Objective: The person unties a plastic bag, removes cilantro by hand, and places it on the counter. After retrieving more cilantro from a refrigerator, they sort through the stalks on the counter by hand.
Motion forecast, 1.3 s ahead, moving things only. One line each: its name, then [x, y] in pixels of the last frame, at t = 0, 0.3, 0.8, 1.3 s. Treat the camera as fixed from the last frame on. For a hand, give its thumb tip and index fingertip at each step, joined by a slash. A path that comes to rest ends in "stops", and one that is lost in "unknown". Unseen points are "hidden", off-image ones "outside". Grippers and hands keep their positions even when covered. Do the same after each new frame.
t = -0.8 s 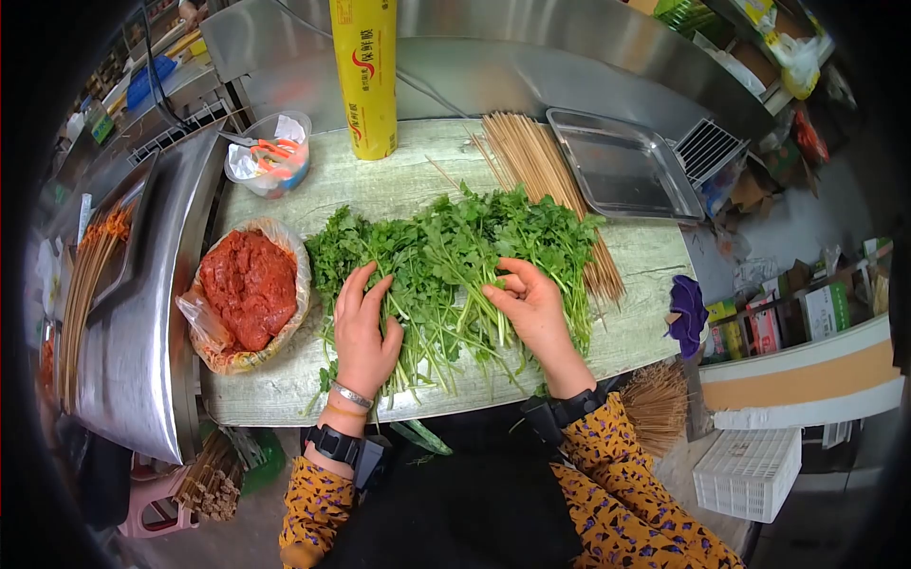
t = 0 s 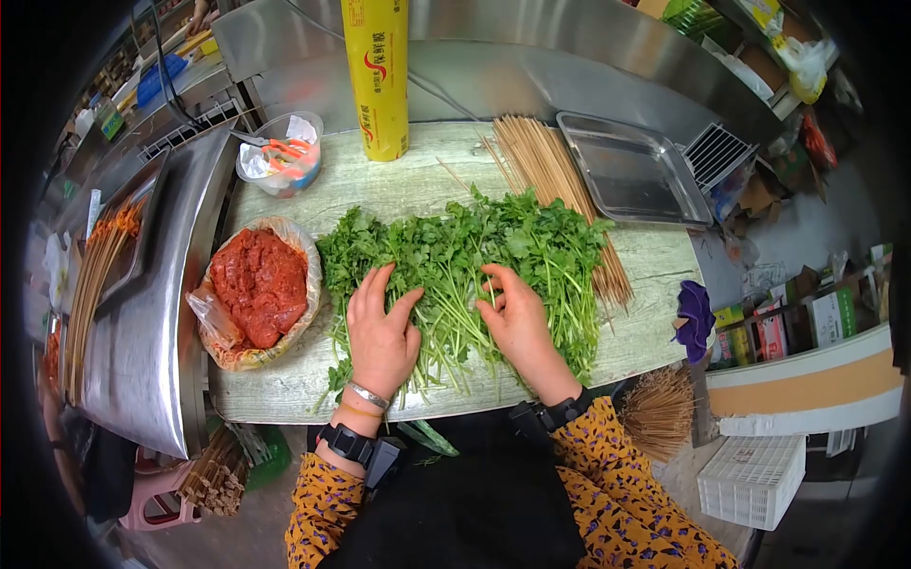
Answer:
right hand: [479, 305]/[486, 273] [484, 299]/[487, 279] [472, 293]/[471, 293] [476, 300]/[470, 296]

